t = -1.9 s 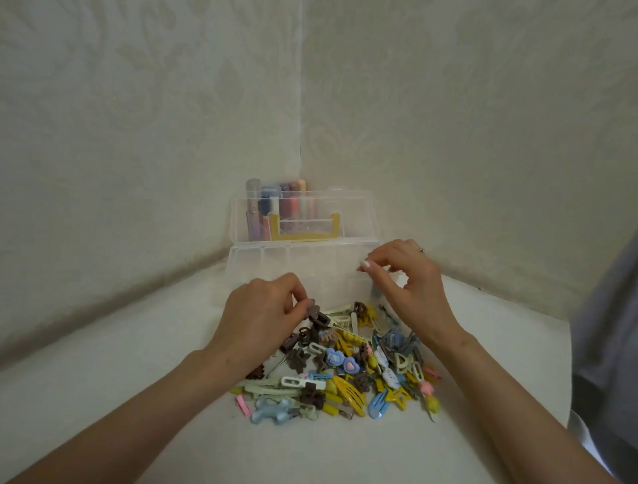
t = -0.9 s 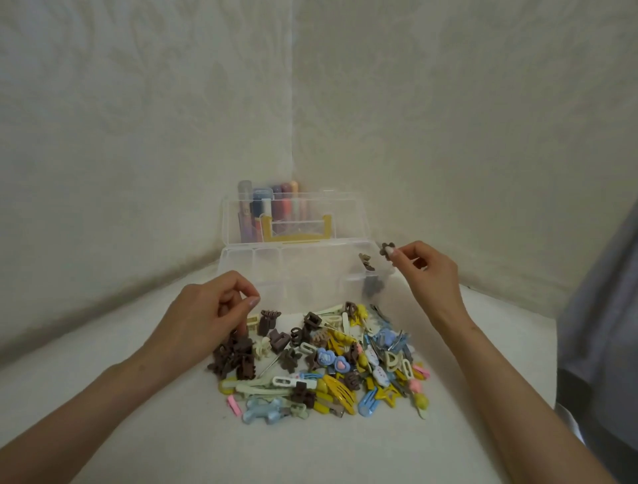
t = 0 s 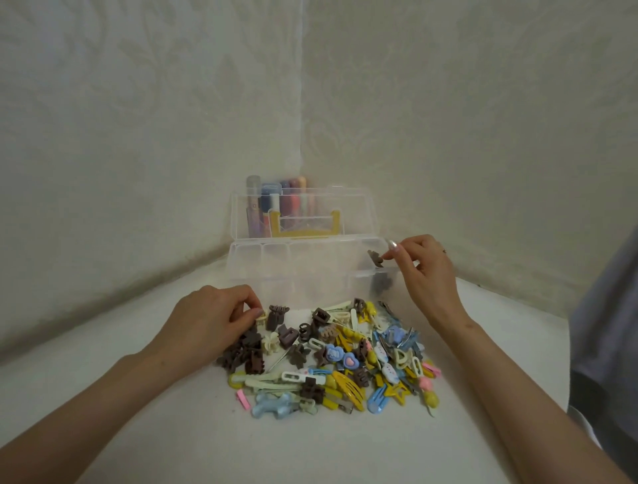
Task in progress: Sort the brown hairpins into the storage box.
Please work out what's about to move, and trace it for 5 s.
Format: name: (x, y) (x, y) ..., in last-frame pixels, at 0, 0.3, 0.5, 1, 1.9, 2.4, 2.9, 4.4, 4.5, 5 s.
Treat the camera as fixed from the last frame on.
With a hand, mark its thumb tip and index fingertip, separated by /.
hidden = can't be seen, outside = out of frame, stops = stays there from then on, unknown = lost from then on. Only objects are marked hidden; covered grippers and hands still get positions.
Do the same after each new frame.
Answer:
small brown flower hair clip: hidden hidden hidden hidden (283, 326) (320, 281) (370, 253) (382, 263) stops
left hand: (261, 304)/(261, 311) (275, 320)/(281, 326) (260, 302)/(264, 305) (244, 365)/(255, 322) (287, 318)/(282, 323) (317, 272)/(311, 277) (315, 285)/(312, 291) (295, 304)/(293, 307) (296, 318)/(292, 318) (294, 332)/(296, 317)
right hand: (395, 244)/(383, 257) (396, 245)/(383, 257) (397, 243)/(384, 258) (396, 244)/(384, 256) (392, 244)/(381, 257) (340, 269)/(347, 273) (372, 251)/(377, 260) (399, 239)/(389, 262) stops

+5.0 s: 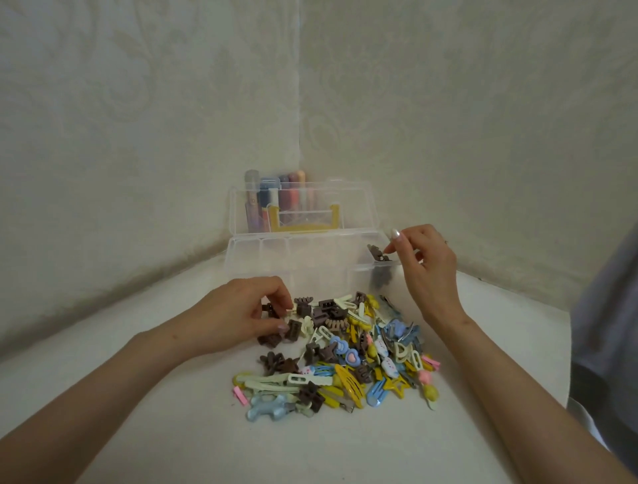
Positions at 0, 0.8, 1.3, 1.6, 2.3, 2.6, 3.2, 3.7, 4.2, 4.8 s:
brown claw hair clip: hidden (281, 336) (277, 334) (300, 306) (319, 302) (381, 244) (377, 236) (375, 249) hidden hidden
left hand: (292, 327)/(294, 311) (302, 329)/(296, 330) (280, 349)/(287, 326) (298, 316)/(301, 294) (312, 306)/(312, 284) (267, 274)/(271, 272) (274, 311)/(278, 310) (280, 312)/(285, 313) (282, 313)/(286, 308) (285, 332)/(299, 310)
right hand: (395, 234)/(385, 253) (393, 234)/(382, 254) (391, 235)/(381, 253) (390, 233)/(383, 250) (318, 290)/(326, 289) (388, 235)/(395, 242) (383, 225)/(387, 231) (370, 234)/(372, 236) (373, 269)/(367, 268) (340, 312)/(331, 302)

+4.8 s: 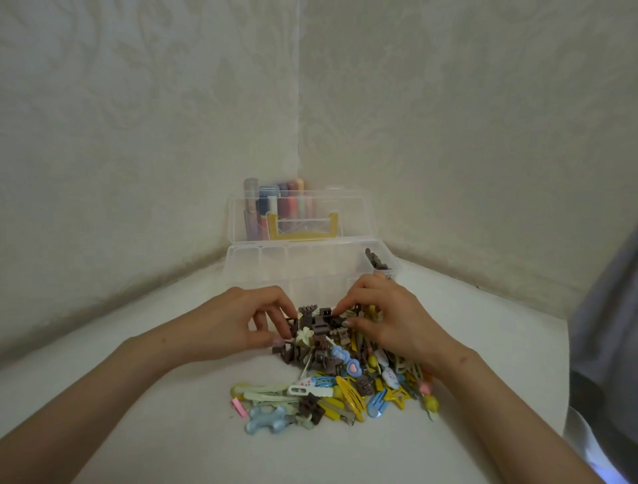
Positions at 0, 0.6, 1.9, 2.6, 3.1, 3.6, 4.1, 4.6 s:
brown square claw clip: hidden hidden (317, 351) (317, 318) (317, 314) (372, 248) (352, 278) (352, 278)
dark brown claw clip: (310, 408) (310, 408) (310, 408) (310, 408) (310, 408) (310, 408) (310, 408) (321, 371)
left hand: (285, 341)/(299, 319) (287, 323)/(292, 321) (316, 356)/(322, 339) (306, 318)/(307, 308) (314, 301)/(312, 283) (319, 335)/(319, 327) (319, 371)/(320, 358) (326, 380)/(323, 366)
right hand: (340, 321)/(331, 311) (338, 317)/(331, 312) (361, 269)/(360, 271) (328, 303)/(332, 296) (308, 324)/(308, 293) (362, 254)/(373, 244) (367, 260)/(362, 258) (360, 284)/(355, 286)

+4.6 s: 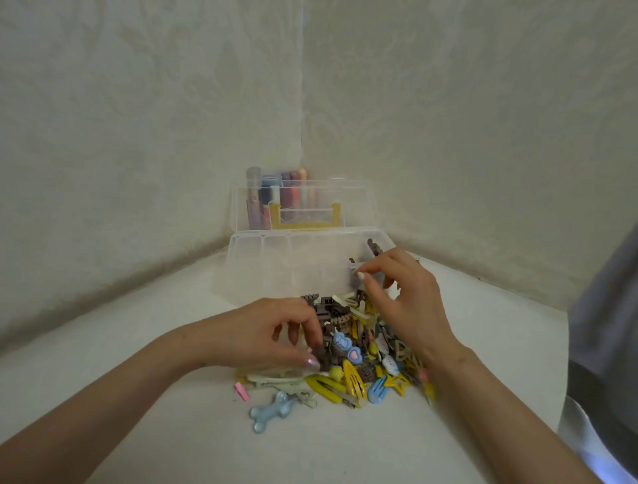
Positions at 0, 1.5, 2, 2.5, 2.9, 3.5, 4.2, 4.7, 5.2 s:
dark brown claw clip: (322, 357) (385, 247) hidden hidden hidden hidden hidden hidden hidden
light brown square claw clip: hidden (321, 311) (320, 317) (334, 282) (383, 244) (378, 245) (352, 255) hidden hidden
brown square claw clip: hidden hidden hidden hidden hidden hidden (318, 312) (330, 283) (332, 275)
left hand: (327, 365)/(324, 352) (317, 309)/(326, 298) (325, 298)/(321, 298) (326, 271)/(317, 281) (320, 292)/(329, 283) (327, 305)/(339, 287) (326, 312)/(331, 293) (331, 283)/(324, 279) (324, 271)/(321, 268)
right hand: (362, 273)/(356, 275) (385, 251)/(388, 243) (378, 235)/(372, 228) (325, 294)/(338, 270) (381, 251)/(387, 244) (378, 253)/(380, 244) (373, 240)/(364, 237) (332, 283)/(327, 261) (335, 276)/(338, 263)

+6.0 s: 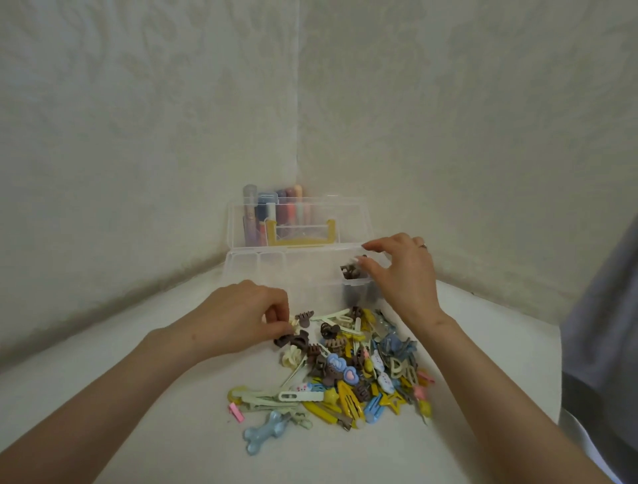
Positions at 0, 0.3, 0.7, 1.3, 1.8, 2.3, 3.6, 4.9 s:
brown square claw clip: (283, 338) (316, 299) (329, 287) (368, 257) hidden hidden hidden hidden
grey-brown hair clip: hidden hidden hidden hidden hidden hidden (316, 340) (369, 267)
dark brown openwork claw clip: (330, 330) (330, 330) (330, 330) (330, 330) (330, 330) (317, 325) hidden (314, 333)
left hand: (299, 325)/(289, 324) (312, 286)/(314, 291) (314, 288)/(317, 290) (306, 305)/(309, 302) (318, 326)/(334, 323) (315, 327)/(322, 327) (324, 339)/(322, 340) (319, 293)/(318, 288)
right hand: (357, 253)/(364, 244) (340, 267)/(340, 261) (324, 290)/(332, 277) (367, 261)/(372, 249) (372, 259)/(372, 255) (372, 261)/(370, 262) (376, 260)/(374, 263) (358, 270)/(362, 257)

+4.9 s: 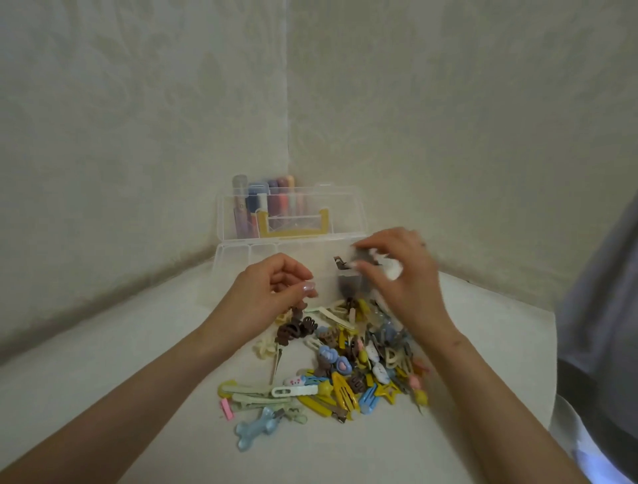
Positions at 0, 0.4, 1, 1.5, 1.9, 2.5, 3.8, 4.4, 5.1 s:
grey-brown hair clip: (363, 256) (385, 244) (371, 254) hidden hidden hidden hidden hidden hidden
tan claw hair clip: hidden (329, 335) (329, 335) (329, 335) (319, 336) (326, 300) hidden hidden hidden
dark brown openwork claw clip: (308, 325) (308, 325) (308, 325) (308, 325) (308, 325) (308, 325) (307, 318) (316, 265) (315, 267)
left hand: (311, 284)/(311, 279) (308, 292)/(311, 288) (311, 295)/(315, 293) (326, 332)/(344, 319) (329, 343)/(330, 320) (328, 307)/(326, 305) (320, 320)/(316, 308) (317, 245)/(313, 234) (301, 317)/(300, 314)
right hand: (352, 259)/(355, 247) (374, 247)/(376, 236) (370, 242)/(371, 248) (373, 263)/(366, 264) (347, 293)/(341, 294) (325, 308)/(324, 289) (373, 271)/(364, 267) (353, 299)/(340, 286) (350, 291)/(358, 289)

